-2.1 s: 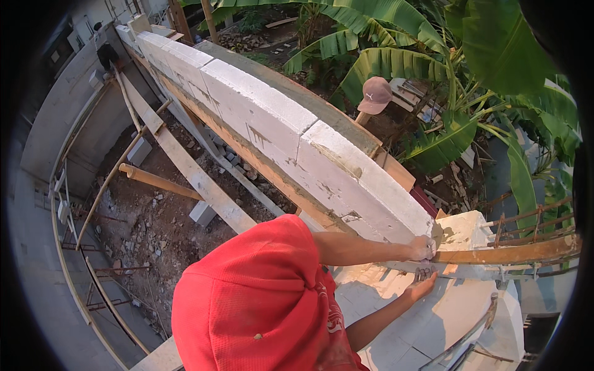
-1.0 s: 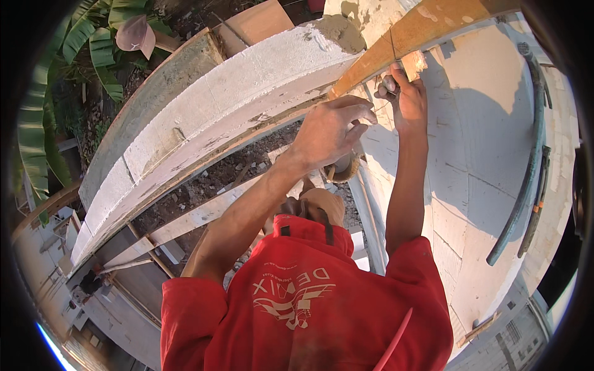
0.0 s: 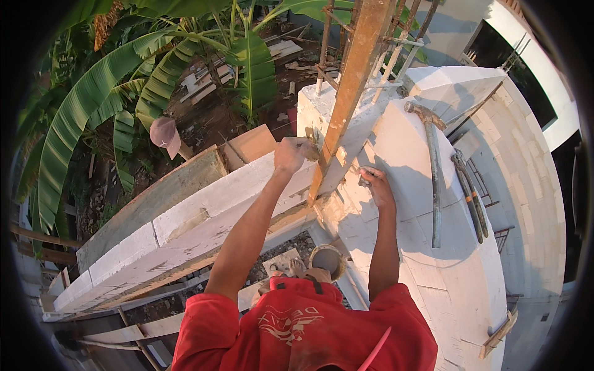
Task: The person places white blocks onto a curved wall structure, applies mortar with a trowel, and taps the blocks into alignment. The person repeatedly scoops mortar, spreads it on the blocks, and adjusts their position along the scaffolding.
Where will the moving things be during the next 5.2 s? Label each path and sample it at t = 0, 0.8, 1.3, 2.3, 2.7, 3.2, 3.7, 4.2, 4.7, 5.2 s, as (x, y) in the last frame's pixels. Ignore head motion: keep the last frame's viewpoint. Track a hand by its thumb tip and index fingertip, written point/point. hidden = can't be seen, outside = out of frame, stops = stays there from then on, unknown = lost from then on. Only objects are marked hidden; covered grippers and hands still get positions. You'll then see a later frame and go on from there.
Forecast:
thin white string line: hidden hidden (265, 123) (193, 129) (216, 147) (212, 170) (258, 179) (384, 202) (406, 207) (414, 171)
small wooden peg: (362, 173) (357, 138) (354, 147) (379, 120) (363, 120) (388, 131) (404, 134) (414, 128) (426, 132) hidden
left hand: (308, 145)/(309, 143) (315, 137)/(315, 134) (272, 123)/(270, 124) (313, 83)/(314, 78) (333, 98)/(337, 94) (339, 161)/(333, 147) (371, 131)/(355, 108) (374, 132)/(353, 106) (373, 132)/(354, 118) (372, 132)/(351, 120)
right hand: (360, 171)/(354, 174) (357, 143)/(356, 148) (360, 147)/(359, 139) (373, 117)/(370, 109) (352, 114)/(349, 114) (380, 121)/(381, 120) (394, 121)/(398, 138) (407, 123)/(413, 143) (414, 123)/(416, 125) (402, 119)/(407, 121)

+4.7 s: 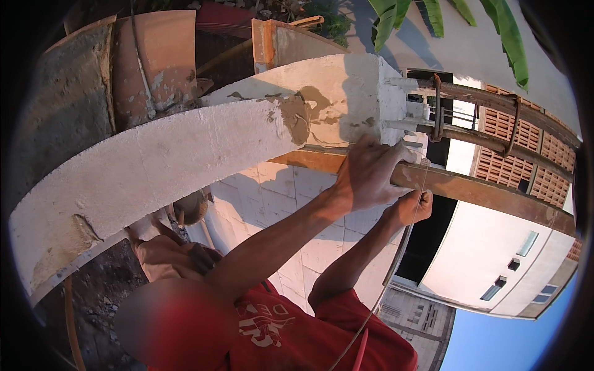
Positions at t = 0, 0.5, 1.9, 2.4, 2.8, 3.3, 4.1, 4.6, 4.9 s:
thin white string line: (394, 264) (425, 253) (436, 240) (255, 209) (151, 132) hidden hidden hidden (21, 179)
small wooden peg: (424, 197) hidden hidden (401, 216) (393, 215) hidden hidden hidden hidden
left hand: (409, 186)/(408, 159) (409, 186)/(408, 163) (413, 184)/(419, 159) (396, 181)/(410, 154) (395, 173)/(403, 141) (408, 177)/(409, 127) (385, 117)/(378, 105) (397, 166)/(406, 131) (389, 161)/(394, 124)
right hand: (421, 182)/(416, 178) (418, 173)/(415, 172) (421, 167)/(418, 169) (401, 217)/(399, 208) (392, 215)/(392, 206) (417, 114)/(420, 88) (404, 94)/(407, 84) (406, 112)/(413, 86) (407, 108)/(404, 90)

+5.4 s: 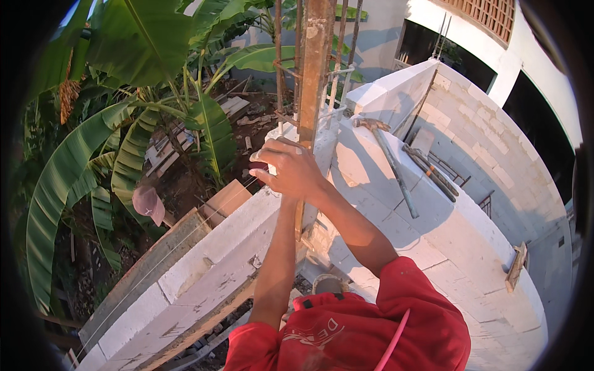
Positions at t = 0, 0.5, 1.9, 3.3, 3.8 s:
thin white string line: (172, 253) (179, 245) (125, 282) (120, 287) (127, 289)
left hand: (303, 155)/(299, 144) (315, 156)/(302, 143) (311, 140)/(304, 134) (306, 140)/(305, 137) (253, 191)/(248, 190)
right hand: (264, 167)/(265, 157) (317, 128)/(313, 131) (291, 139)/(296, 134) (304, 137)/(314, 132) (310, 138)/(318, 134)

